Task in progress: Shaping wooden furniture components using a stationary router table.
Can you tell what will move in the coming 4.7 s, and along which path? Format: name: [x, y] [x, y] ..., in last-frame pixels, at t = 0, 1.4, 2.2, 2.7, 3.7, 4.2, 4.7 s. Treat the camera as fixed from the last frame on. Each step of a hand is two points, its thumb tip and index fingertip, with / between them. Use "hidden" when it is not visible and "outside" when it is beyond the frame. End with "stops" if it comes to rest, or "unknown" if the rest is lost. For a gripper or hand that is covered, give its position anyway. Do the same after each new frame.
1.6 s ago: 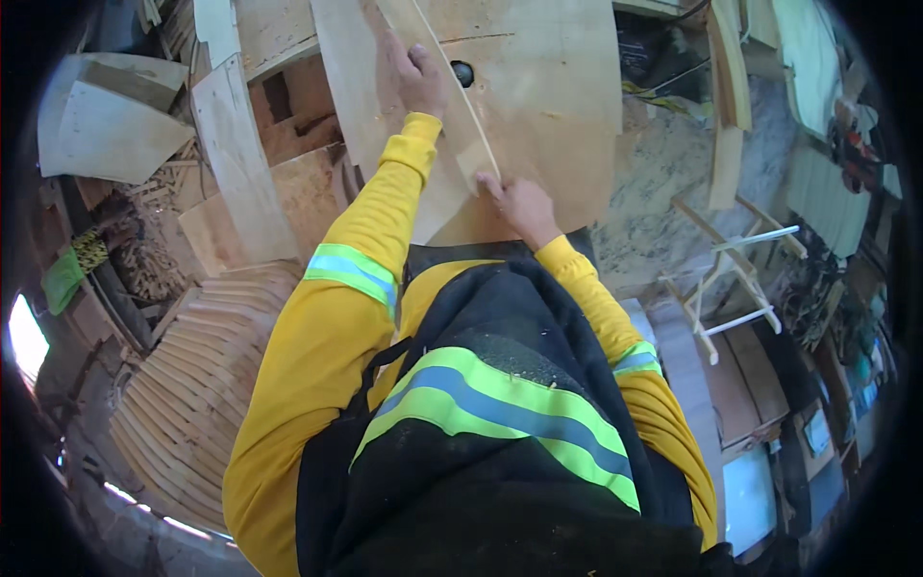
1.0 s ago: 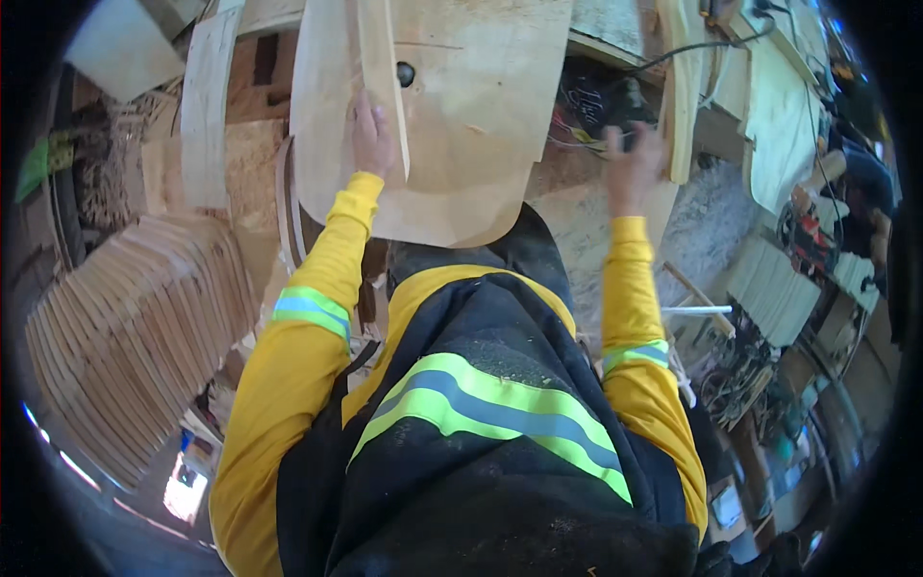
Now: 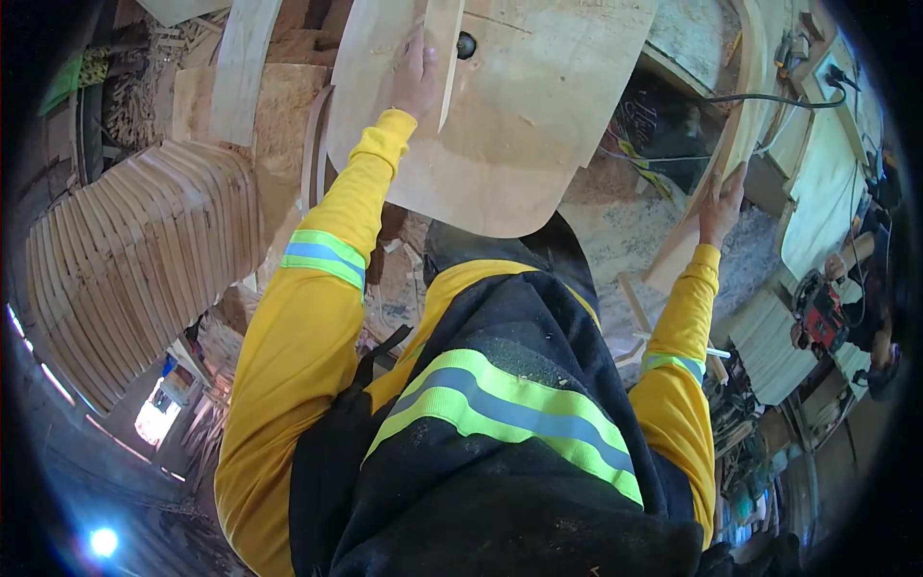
U-shaped bent wooden chair frame: [444, 29] [750, 76] [747, 48] [745, 28] [747, 24] [755, 32] outside
left hand: [432, 47]/[419, 28] [456, 11]/outside outside outside outside outside outside
right hand: [715, 170]/[744, 162] [715, 168]/[746, 164] [721, 155]/[753, 151] [725, 149]/[756, 147] [728, 142]/[759, 141] [729, 128]/[761, 131] [719, 128]/[748, 131]

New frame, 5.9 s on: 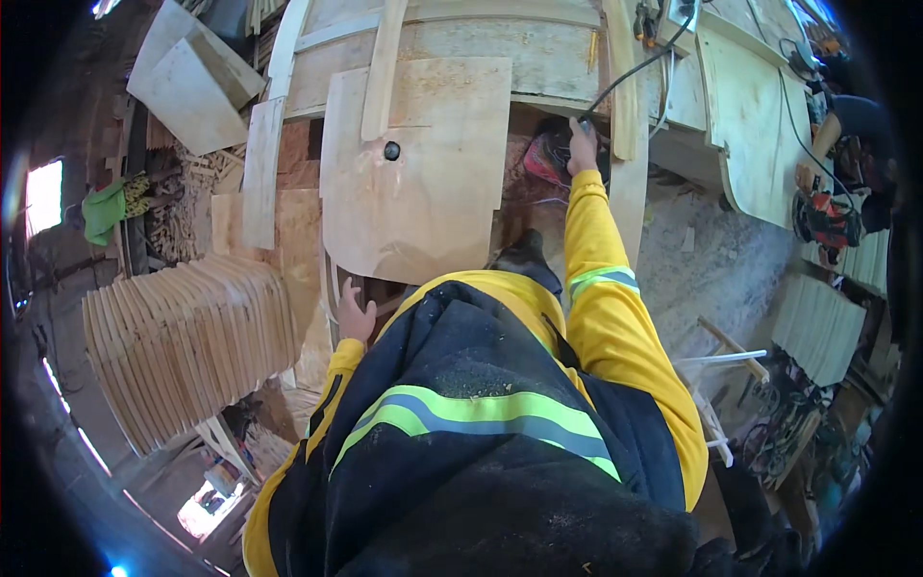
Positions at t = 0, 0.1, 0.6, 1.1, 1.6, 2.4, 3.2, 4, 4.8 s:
U-shaped bent wooden chair frame: [387, 50] [387, 50] [387, 50] [387, 50] [387, 50] outside outside [278, 54] [145, 121]
black power cord: [632, 71] [621, 65] [612, 111] [632, 208] [717, 203] [686, 97] stops
left hand: [371, 300]/[347, 273] [366, 301]/[343, 273] [358, 280]/[339, 248] [359, 261]/[348, 230] [369, 276]/[364, 261] [382, 331]/[373, 324] [301, 185]/[294, 170] [347, 170]/[334, 162] [177, 159]/[195, 122]
right hand: [572, 115]/[582, 116] [563, 110]/[574, 109] [562, 151]/[566, 155] [589, 254]/[586, 255] [673, 249]/[683, 251] [632, 118]/[647, 116] [518, 38]/outside [445, 171]/[467, 123] [729, 296]/[784, 239]

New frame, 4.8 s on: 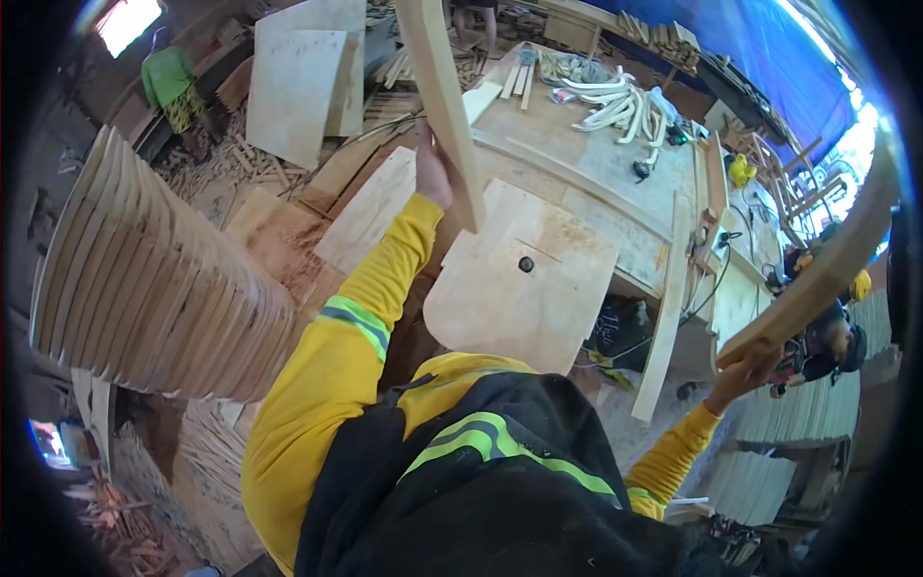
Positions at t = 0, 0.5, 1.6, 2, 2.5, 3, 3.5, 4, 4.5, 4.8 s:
U-shaped bent wooden chair frame: [430, 65] [756, 41] [531, 483] [564, 391] [540, 400] [581, 302] [599, 241] [454, 380] [420, 443] [381, 453]
left hand: [419, 122]/[450, 116] [433, 158]/[450, 150] [470, 65]/[497, 71] [547, 59]/[585, 39] [531, 100]/[561, 75] [689, 6]/[703, 27] [866, 259]/[839, 210] [349, 144]/[346, 135] [334, 270]/[317, 276] [305, 294]/[286, 288]
right hand: [764, 349]/[775, 337] [761, 357]/[760, 332] [806, 316]/[790, 294] [804, 320]/[771, 305] [716, 361]/[700, 356] [768, 271]/[777, 251] [588, 369]/[657, 346] [633, 438]/[644, 387] [543, 373]/[545, 365] [505, 383]/[510, 378]

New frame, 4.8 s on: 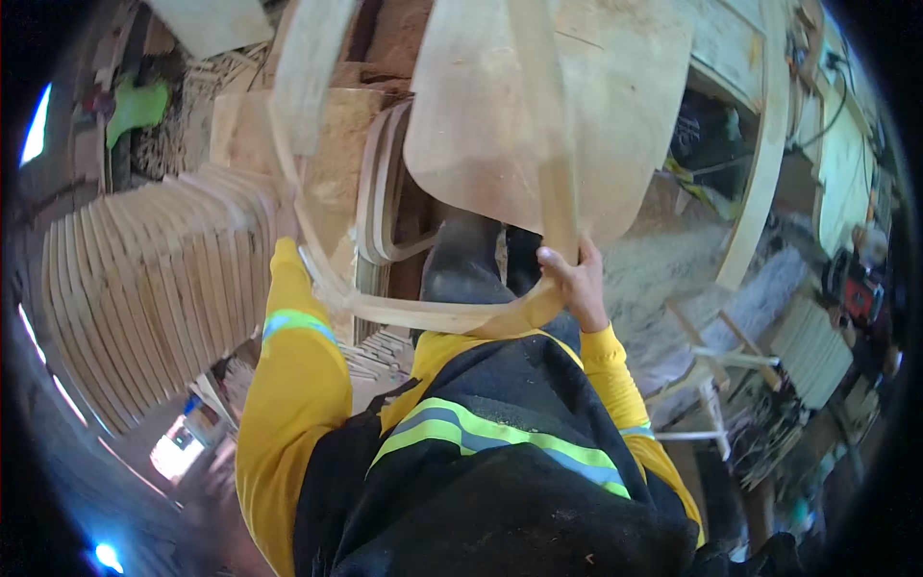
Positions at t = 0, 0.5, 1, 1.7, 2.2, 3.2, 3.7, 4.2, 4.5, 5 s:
U-shaped bent wooden chair frame: [433, 316] [404, 320] [400, 315] [402, 305] [401, 305] [396, 301] [397, 301] stops
left hand: [290, 185]/[274, 184] [278, 199]/[284, 209] [274, 195]/[280, 204] [280, 137]/[254, 134] [282, 136]/[253, 132] [282, 130]/[255, 126] stops
right hand: [541, 252]/[552, 237] [512, 265]/[520, 251] [515, 195]/[542, 161] [510, 183]/[531, 136] [511, 182]/[533, 135] [510, 180]/[533, 134] [512, 178]/[533, 135] [515, 180]/[529, 151] [517, 174]/[529, 146] [520, 163]/[532, 138]

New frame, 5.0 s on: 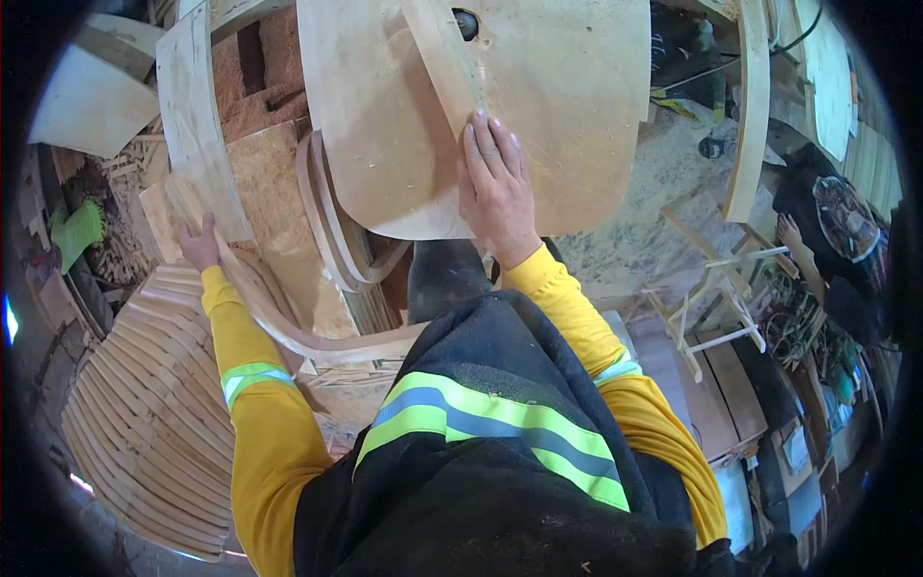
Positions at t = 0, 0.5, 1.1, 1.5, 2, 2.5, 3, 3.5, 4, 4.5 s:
U-shaped bent wooden chair frame: [401, 342] [392, 333] [383, 316] [379, 303] [369, 302] [372, 293] [357, 280] [348, 264] [349, 262] [346, 255]
left hand: [207, 212]/[180, 222] [203, 201]/[176, 211] [198, 182]/[170, 193] [195, 168]/[169, 178] [195, 233]/[179, 234] [256, 274]/[247, 274] [230, 249]/[208, 257] [216, 230]/[194, 238] stops
right hand: [464, 164]/[468, 129] [458, 142]/[461, 105] [450, 115]/[447, 73] [443, 93]/[438, 58] [432, 90]/[426, 53] [428, 80]/[424, 42] [404, 56]/[405, 22] [400, 30]/[400, 1] [418, 115]/[416, 63] [433, 153]/[424, 109]

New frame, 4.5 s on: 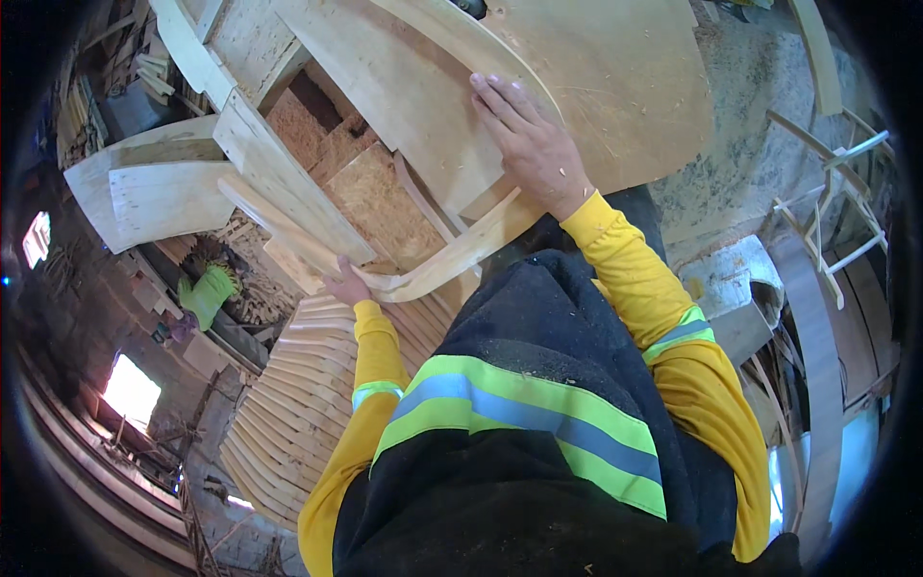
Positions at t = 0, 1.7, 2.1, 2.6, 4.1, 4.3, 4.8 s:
U-shaped bent wooden chair frame: [469, 248] [439, 241] [449, 244] [450, 245] [427, 229] [427, 227] [424, 220]
right hand: [508, 133]/[478, 97] [464, 108]/[444, 77] [478, 125]/[459, 96] [481, 130]/[463, 99] [447, 97]/[437, 76] [444, 93]/[432, 70] [435, 86]/[418, 57]

